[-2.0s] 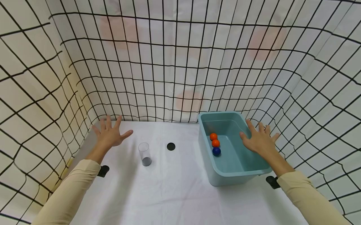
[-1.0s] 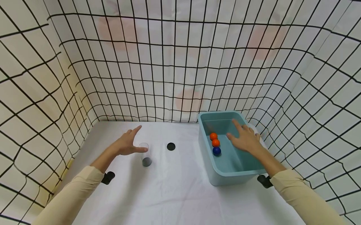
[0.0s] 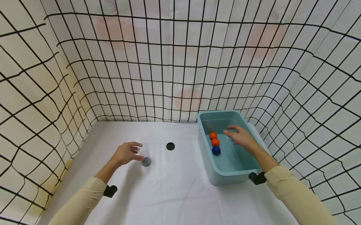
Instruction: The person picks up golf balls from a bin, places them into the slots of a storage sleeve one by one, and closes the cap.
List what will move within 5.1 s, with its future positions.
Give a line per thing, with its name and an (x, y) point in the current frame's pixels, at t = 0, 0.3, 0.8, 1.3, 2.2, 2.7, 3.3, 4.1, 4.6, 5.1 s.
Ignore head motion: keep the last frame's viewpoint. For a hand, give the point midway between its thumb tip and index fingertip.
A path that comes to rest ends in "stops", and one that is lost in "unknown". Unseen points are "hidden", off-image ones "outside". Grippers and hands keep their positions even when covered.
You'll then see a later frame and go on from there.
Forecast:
clear plastic tube sleeve: (145, 154) (145, 154) (149, 152) (151, 147) (153, 147) (152, 147) (150, 147) (150, 147) (158, 145) (168, 142)
blue golf ball: (216, 151) (216, 151) (216, 151) (216, 151) (216, 151) (216, 151) (216, 150) (218, 144) (214, 128) (197, 124)
left hand: (146, 152) (147, 152) (152, 148) (155, 143) (159, 143) (159, 144) (157, 145) (158, 143) (166, 141) (176, 138)
right hand: (228, 129) (228, 130) (229, 132) (226, 129) (222, 139) (220, 144) (219, 146) (221, 140) (215, 124) (198, 121)

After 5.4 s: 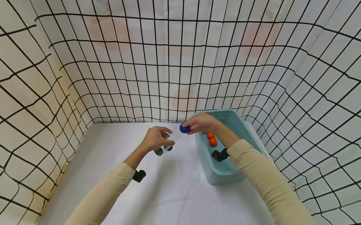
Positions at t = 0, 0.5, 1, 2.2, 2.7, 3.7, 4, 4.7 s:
clear plastic tube sleeve: (168, 142) (169, 140) (169, 141) (166, 142) (164, 141) (160, 143) stops
blue golf ball: (184, 128) (180, 130) (181, 131) (159, 149) (157, 148) (153, 150) stops
left hand: (176, 138) (178, 137) (178, 137) (175, 137) (173, 137) (169, 139) (167, 140) (166, 140)
right hand: (186, 126) (182, 127) (182, 128) (188, 124) (207, 120) (219, 135) (219, 136) (216, 139)

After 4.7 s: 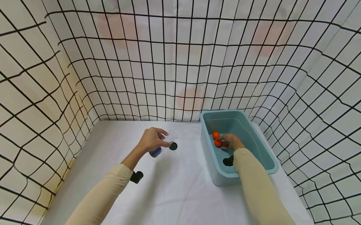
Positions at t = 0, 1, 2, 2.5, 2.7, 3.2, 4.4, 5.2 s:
clear plastic tube sleeve: (163, 144) (163, 144) (168, 142) (169, 142) (170, 142) (171, 142) (169, 143) (160, 145)
blue golf ball: (156, 151) (155, 150) (161, 149) (162, 149) (163, 149) (164, 149) (162, 150) (154, 152)
orange golf ball: (218, 143) (219, 139) (212, 119) (195, 126) (189, 129) (184, 133) (171, 143) (161, 145)
left hand: (172, 140) (172, 140) (177, 139) (178, 139) (180, 139) (180, 138) (178, 139) (169, 141)
right hand: (222, 140) (223, 136) (214, 116) (195, 123) (189, 127) (185, 131) (200, 120) (225, 128)

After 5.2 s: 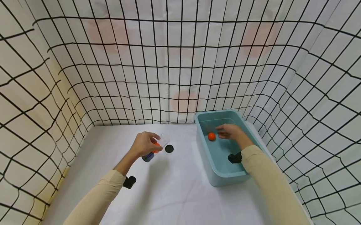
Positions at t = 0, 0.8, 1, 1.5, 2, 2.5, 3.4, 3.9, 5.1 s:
clear plastic tube sleeve: (155, 148) (151, 148) (151, 148) (151, 150) (150, 149) (151, 149) (162, 146) (168, 146) (171, 145)
blue golf ball: (149, 156) (146, 156) (146, 156) (145, 157) (144, 157) (145, 157) (155, 153) (163, 152) (164, 153)
orange golf ball: (156, 148) (152, 148) (152, 148) (151, 150) (151, 150) (152, 149) (162, 146) (170, 146) (171, 146)
orange golf ball: (212, 136) (212, 136) (212, 136) (211, 136) (210, 136) (211, 134) (210, 120) (194, 123) (183, 135)
left hand: (164, 144) (160, 143) (160, 144) (159, 145) (158, 145) (160, 144) (170, 142) (177, 141) (180, 142)
right hand: (219, 128) (217, 133) (217, 134) (216, 134) (215, 135) (215, 133) (212, 118) (197, 121) (185, 132)

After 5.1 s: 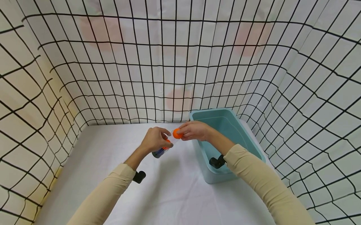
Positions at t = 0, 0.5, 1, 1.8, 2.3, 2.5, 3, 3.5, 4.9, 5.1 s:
clear plastic tube sleeve: (166, 144) (164, 145) (153, 143) (137, 145) (138, 146) (138, 146) (140, 146) (140, 146) (154, 153) (156, 154)
blue golf ball: (160, 152) (158, 152) (148, 150) (132, 153) (133, 154) (133, 154) (135, 154) (135, 154) (150, 160) (152, 161)
orange golf ball: (166, 145) (165, 147) (154, 144) (137, 147) (138, 148) (138, 148) (140, 148) (140, 147) (155, 154) (157, 155)
orange golf ball: (178, 133) (171, 138) (160, 135) (143, 137) (144, 138) (143, 138) (145, 138) (146, 138) (159, 145) (161, 146)
round black cap: (164, 147) (164, 147) (164, 147) (164, 147) (164, 147) (164, 147) (164, 146) (164, 146) (172, 130) (174, 137)
left hand: (175, 140) (173, 140) (162, 138) (145, 140) (146, 140) (145, 140) (147, 140) (147, 140) (161, 147) (163, 148)
right hand: (180, 131) (182, 129) (180, 129) (166, 130) (166, 141) (167, 143) (167, 146) (167, 147) (175, 131) (176, 138)

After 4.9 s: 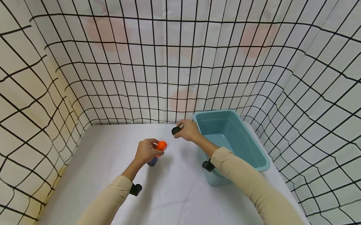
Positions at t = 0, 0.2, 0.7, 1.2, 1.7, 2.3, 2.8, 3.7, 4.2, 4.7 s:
orange golf ball: (162, 146) (164, 147) (166, 150) (166, 150) (166, 150) (165, 150) (164, 151) stops
round black cap: (176, 131) (178, 138) (176, 145) (176, 145) (175, 142) (171, 144) (169, 145) stops
left hand: (164, 148) (167, 149) (169, 151) (169, 152) (169, 152) (170, 153) (170, 153) (169, 153) stops
right hand: (178, 132) (180, 139) (180, 147) (178, 146) (174, 145) (171, 147) stops

